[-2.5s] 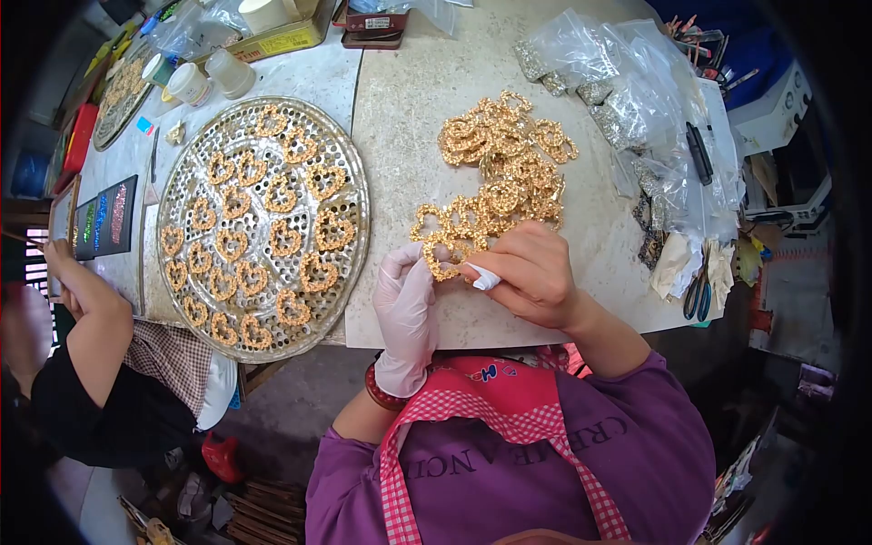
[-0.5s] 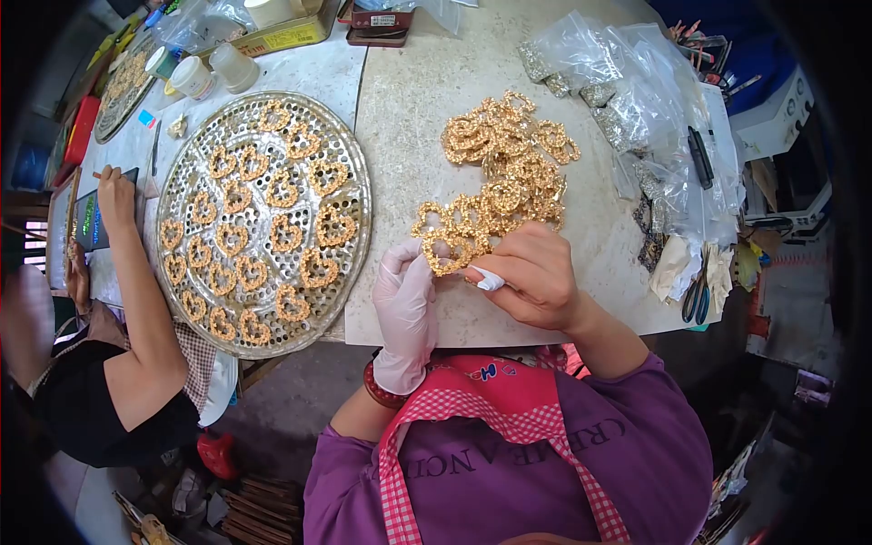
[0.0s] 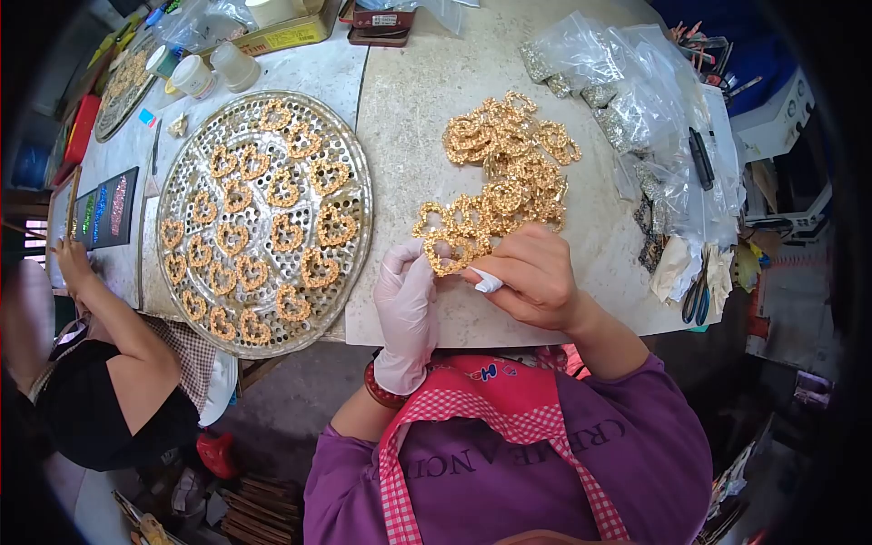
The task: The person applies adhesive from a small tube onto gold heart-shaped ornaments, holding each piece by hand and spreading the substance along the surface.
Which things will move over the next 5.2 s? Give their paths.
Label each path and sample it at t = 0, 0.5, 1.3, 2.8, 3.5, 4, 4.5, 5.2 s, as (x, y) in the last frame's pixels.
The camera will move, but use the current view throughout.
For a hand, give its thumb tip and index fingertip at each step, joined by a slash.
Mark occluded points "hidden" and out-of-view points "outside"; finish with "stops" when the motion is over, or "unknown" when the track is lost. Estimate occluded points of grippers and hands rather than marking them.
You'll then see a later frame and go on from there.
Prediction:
small white adhesive tube: (488, 281) (490, 283) (492, 281) (496, 277) (506, 273) (504, 274) (497, 278) (488, 284)

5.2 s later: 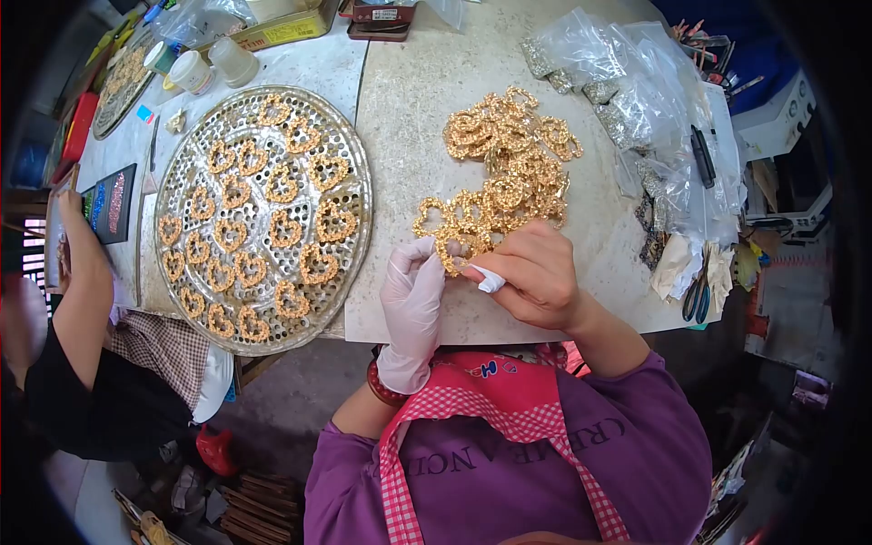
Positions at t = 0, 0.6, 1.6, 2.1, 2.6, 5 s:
small white adhesive tube: (489, 281) (485, 283) (515, 264) (531, 255) (523, 258) (507, 250)

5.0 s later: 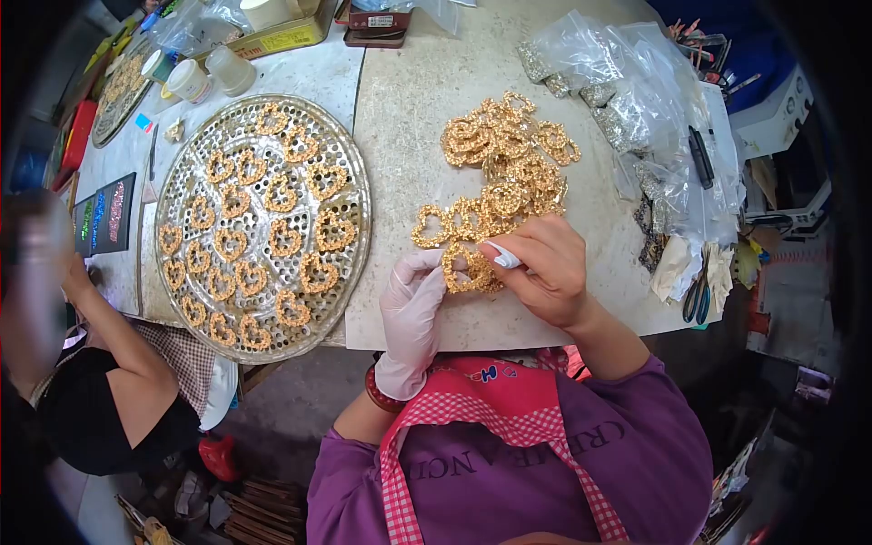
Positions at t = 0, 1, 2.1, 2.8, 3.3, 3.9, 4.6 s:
small white adhesive tube: (505, 258) (531, 254) (536, 240) (686, 246) (775, 254) (764, 282) (760, 286)
left hand: (439, 272)/(444, 254) (270, 256)/(274, 241) (225, 189)/(222, 186) (404, 203)/(408, 186) (453, 201)/(471, 180) (649, 208)/(654, 207) (735, 287)/(744, 281)
right hand: (490, 255)/(495, 246) (503, 245)/(508, 242) (527, 238)/(533, 225) (669, 527)/(687, 517) (776, 271)/(792, 256) (760, 289)/(762, 279) (729, 299)/(733, 291)

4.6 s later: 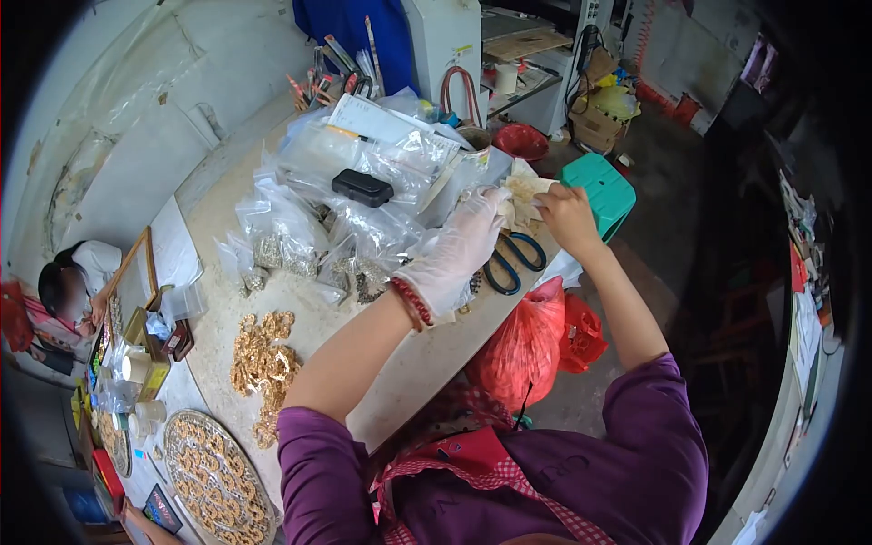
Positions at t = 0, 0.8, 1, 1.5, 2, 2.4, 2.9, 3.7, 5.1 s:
small white adhesive tube: (498, 189) (487, 210) (426, 220) (255, 298) (207, 349) (208, 352) (211, 352) (227, 338) (252, 341)
left hand: (501, 216)/(503, 197) (478, 205)/(479, 200) (425, 227)/(427, 210) (256, 318)/(247, 302) (211, 360)/(201, 354) (213, 367)/(201, 360) (215, 358)/(210, 347) (217, 340)/(214, 337) (245, 338)/(247, 335)
right hand: (543, 209)/(538, 197) (503, 208)/(504, 196) (447, 224)/(448, 211) (266, 302)/(252, 293) (216, 355)/(207, 347) (222, 358)/(213, 352) (221, 347)/(208, 344) (224, 337)/(230, 325) (253, 349)/(267, 345)

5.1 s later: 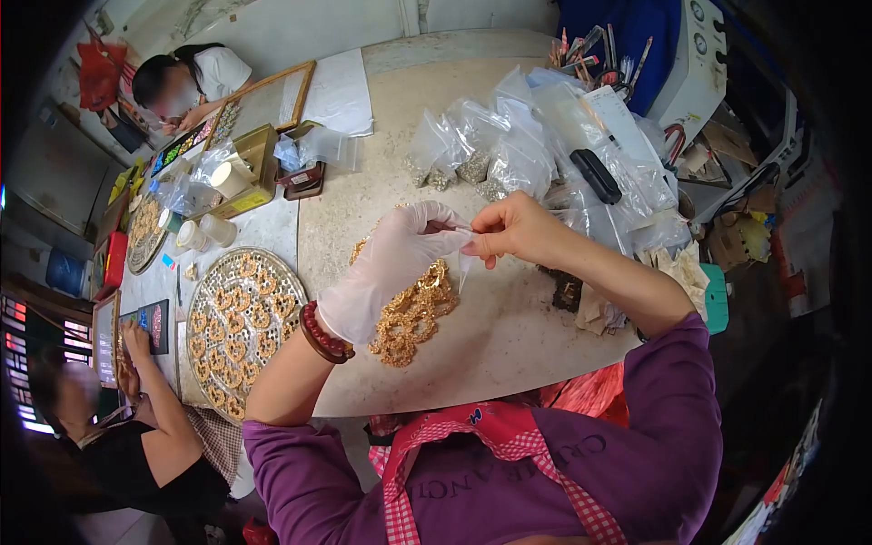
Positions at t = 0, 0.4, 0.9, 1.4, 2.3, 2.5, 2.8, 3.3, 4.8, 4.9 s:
gold heart-shaped ornament: hidden hidden (432, 235) hidden hidden hidden (349, 376) (348, 370) (387, 349) (384, 349)
small white adhesive tube: (463, 245) (461, 255) (457, 262) (489, 226) (475, 230) (462, 241) (451, 257) (427, 249) (407, 328) (404, 334)
left hand: (461, 238)/(458, 235) (450, 248)/(460, 238) (438, 244)/(448, 234) (368, 278)/(381, 267) (343, 339)/(335, 328) (350, 372)/(345, 365) (364, 387)/(354, 373) (355, 390)/(355, 373) (370, 359)/(377, 345) (372, 360)/(379, 347)
right hand: (463, 254)/(473, 257) (463, 258)/(471, 270) (469, 268)/(468, 267) (485, 237)/(485, 235) (471, 245)/(472, 245) (459, 257)/(460, 258) (446, 273)/(451, 274) (424, 259)/(427, 264) (402, 340)/(406, 336) (400, 345)/(403, 341)

